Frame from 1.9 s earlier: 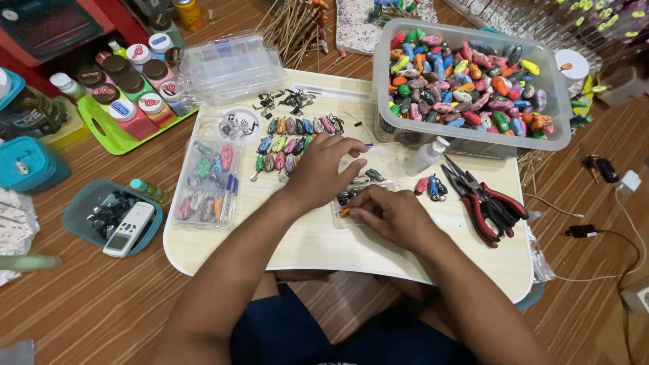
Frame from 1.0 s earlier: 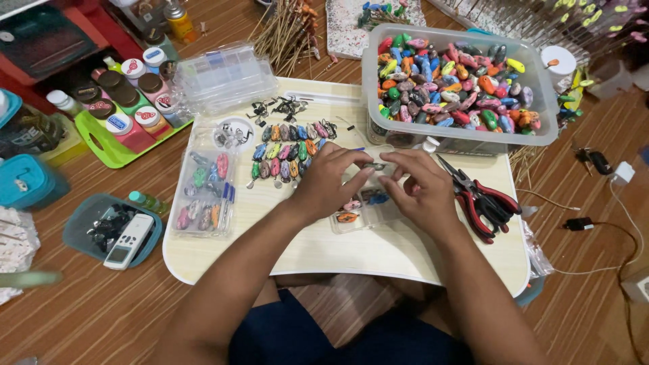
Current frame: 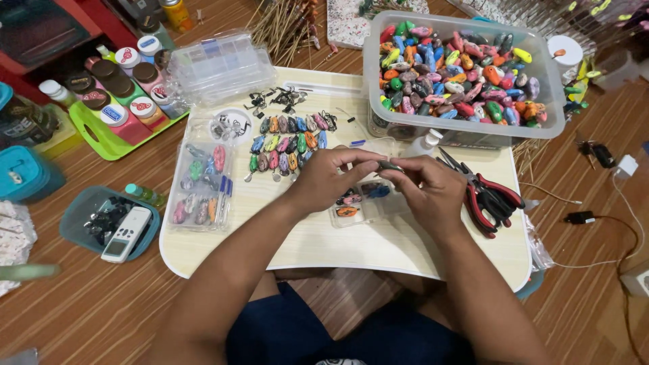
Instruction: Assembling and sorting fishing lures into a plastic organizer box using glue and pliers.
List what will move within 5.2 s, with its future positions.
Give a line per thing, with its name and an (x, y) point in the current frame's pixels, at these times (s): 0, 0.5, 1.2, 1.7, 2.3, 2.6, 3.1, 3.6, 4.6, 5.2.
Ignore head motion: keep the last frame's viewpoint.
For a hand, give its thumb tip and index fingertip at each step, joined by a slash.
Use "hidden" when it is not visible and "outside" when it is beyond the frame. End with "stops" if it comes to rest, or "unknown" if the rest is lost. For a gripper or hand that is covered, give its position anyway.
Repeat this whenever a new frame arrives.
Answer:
dark green fishing lure: (388, 165) (381, 169) hidden hidden (354, 222) stops
white patterned fishing lure: hidden hidden (352, 180) (355, 177) (355, 147) (356, 158) (372, 168) (313, 113) (344, 174) (342, 174)
left hand: (374, 168)/(384, 161) (370, 169)/(377, 170) (352, 191)/(355, 175) (355, 187)/(356, 174) (358, 157)/(358, 143) (358, 166)/(359, 152) (373, 173)/(378, 155) (320, 119)/(311, 95) (343, 181)/(344, 165) (341, 180)/(344, 162)
right hand: (386, 172)/(394, 160) (383, 175)/(381, 160) (361, 226)/(359, 218) (355, 230)/(360, 220) (409, 163)/(414, 152) (415, 157)/(418, 147) (407, 160)/(411, 146) (372, 210)/(365, 164) (374, 216)/(367, 171) (379, 186)/(379, 154)

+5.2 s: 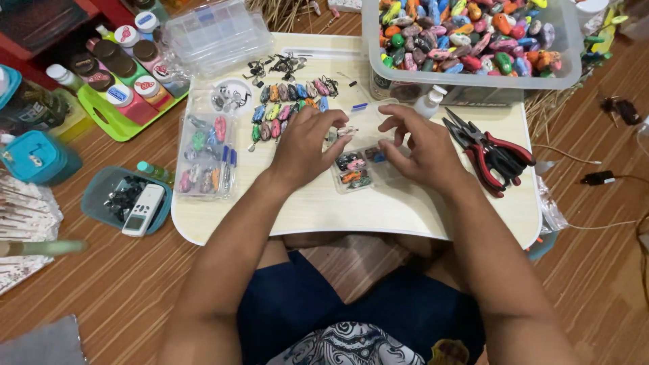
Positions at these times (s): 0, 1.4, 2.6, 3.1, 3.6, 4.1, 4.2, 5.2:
white patterned fishing lure: (346, 132) (346, 130) (348, 134) (346, 132) (346, 132) (351, 134) (352, 132) (375, 120)
left hand: (345, 139)/(348, 119) (346, 138)/(347, 120) (348, 141)/(349, 123) (346, 142)/(346, 123) (348, 140)/(349, 123) (353, 141)/(355, 128) (355, 142)/(355, 128) (296, 94)/(298, 75)
right hand: (384, 142)/(383, 108) (388, 143)/(389, 107) (387, 143)/(386, 111) (386, 142)/(386, 111) (385, 142)/(386, 111) (377, 141)/(377, 113) (376, 141)/(375, 111) (379, 124)/(379, 108)

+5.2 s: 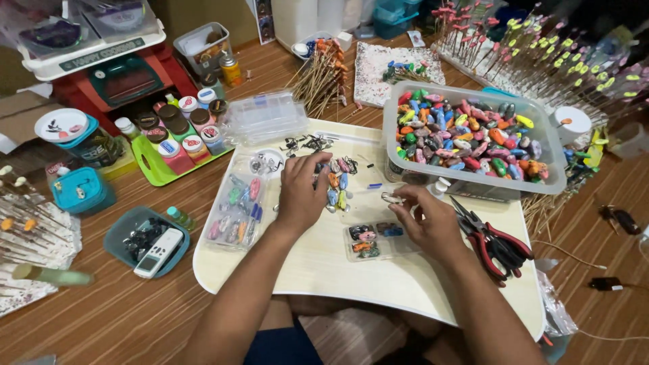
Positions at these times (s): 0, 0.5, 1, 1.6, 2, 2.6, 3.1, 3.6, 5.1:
white patterned fishing lure: (391, 199) (393, 202) (393, 201) (391, 200) (392, 199) (389, 191) (348, 163) (373, 189) (380, 204)
pale pink fishing lure: (343, 165) (341, 163) (339, 160) (357, 177) (377, 188) (344, 158) (301, 133) (336, 160) (339, 165)
left hand: (327, 170)/(331, 156) (339, 172)/(334, 161) (339, 171)/(341, 151) (369, 181)/(369, 171) (379, 197)/(380, 181) (347, 164)/(349, 152) (303, 139)/(302, 125) (339, 166)/(336, 154) (364, 220)/(366, 202)
right hand: (395, 203)/(396, 189) (398, 209)/(405, 177) (399, 208)/(405, 176) (395, 209)/(401, 177) (395, 206)/(394, 195) (387, 196)/(387, 185) (354, 167)/(350, 157) (382, 191)/(377, 182) (391, 207)/(387, 199)

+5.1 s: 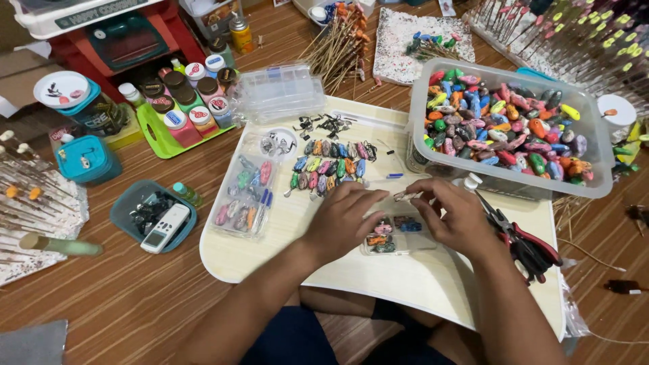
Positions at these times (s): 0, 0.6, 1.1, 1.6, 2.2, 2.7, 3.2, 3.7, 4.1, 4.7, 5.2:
left hand: (384, 211)/(388, 192) (313, 192)/(311, 169) (304, 200)/(306, 169) (308, 207)/(303, 166) (306, 212)/(303, 167) (303, 211)/(303, 169) (304, 212)/(304, 170) (328, 180)/(337, 166) (327, 178)/(328, 164) (361, 181)/(362, 170) (374, 204)/(369, 182)

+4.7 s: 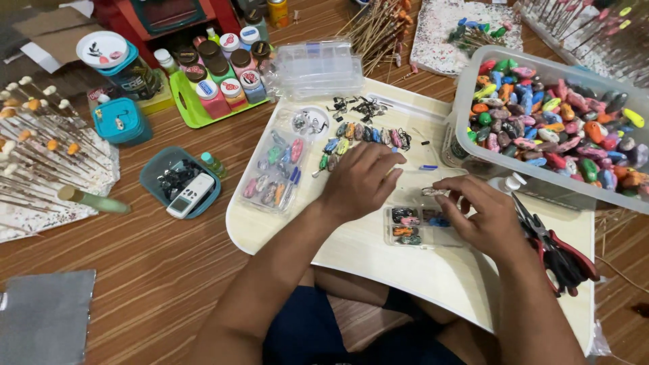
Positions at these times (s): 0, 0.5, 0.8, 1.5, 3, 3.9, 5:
left hand: (400, 168)/(401, 157) (411, 194)/(409, 170) (414, 201)/(417, 172) (412, 200)/(414, 183) (413, 199)/(413, 185) (412, 200)/(412, 185) (409, 197)/(406, 185)

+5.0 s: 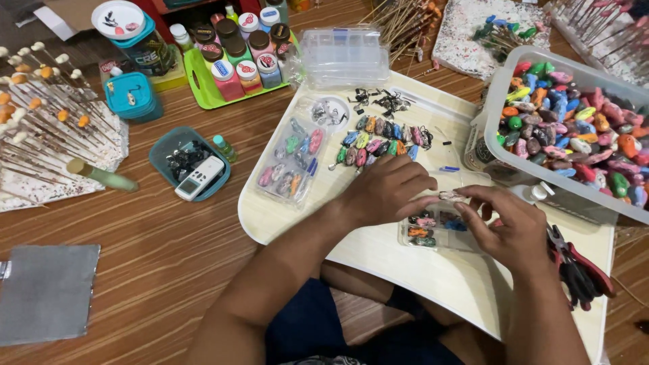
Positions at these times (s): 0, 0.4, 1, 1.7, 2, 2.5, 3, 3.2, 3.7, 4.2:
white patterned fishing lure: (450, 196) (464, 195) (455, 201) (463, 204) (463, 204) (463, 204) hidden hidden hidden hidden
clear organizer box of lures with blue latches: (290, 160) (290, 160) (308, 155) (428, 164) (452, 172) (446, 171) (450, 181) (447, 182) (453, 180) (482, 185)
clear plastic wrapper: (294, 152) (294, 152) (312, 147) (445, 156) (473, 168) (467, 168) (469, 180) (466, 181) (471, 179) (415, 186)
left hand: (434, 197)/(433, 184) (381, 176)/(381, 156) (317, 180)/(308, 143) (420, 192)/(425, 132) (433, 192)/(448, 140) (427, 189)/(446, 140) (427, 195)/(450, 153) (421, 195)/(440, 155) (422, 196)/(444, 150) (406, 185)/(392, 124)
right hand: (461, 206)/(465, 189) (475, 201)/(472, 192) (472, 209)/(464, 199) (504, 187)/(519, 161) (520, 182)/(556, 152) (534, 184)/(546, 157) (503, 188)/(540, 152) (501, 192)/(530, 152) (508, 190)/(540, 152) (549, 180)/(577, 164)

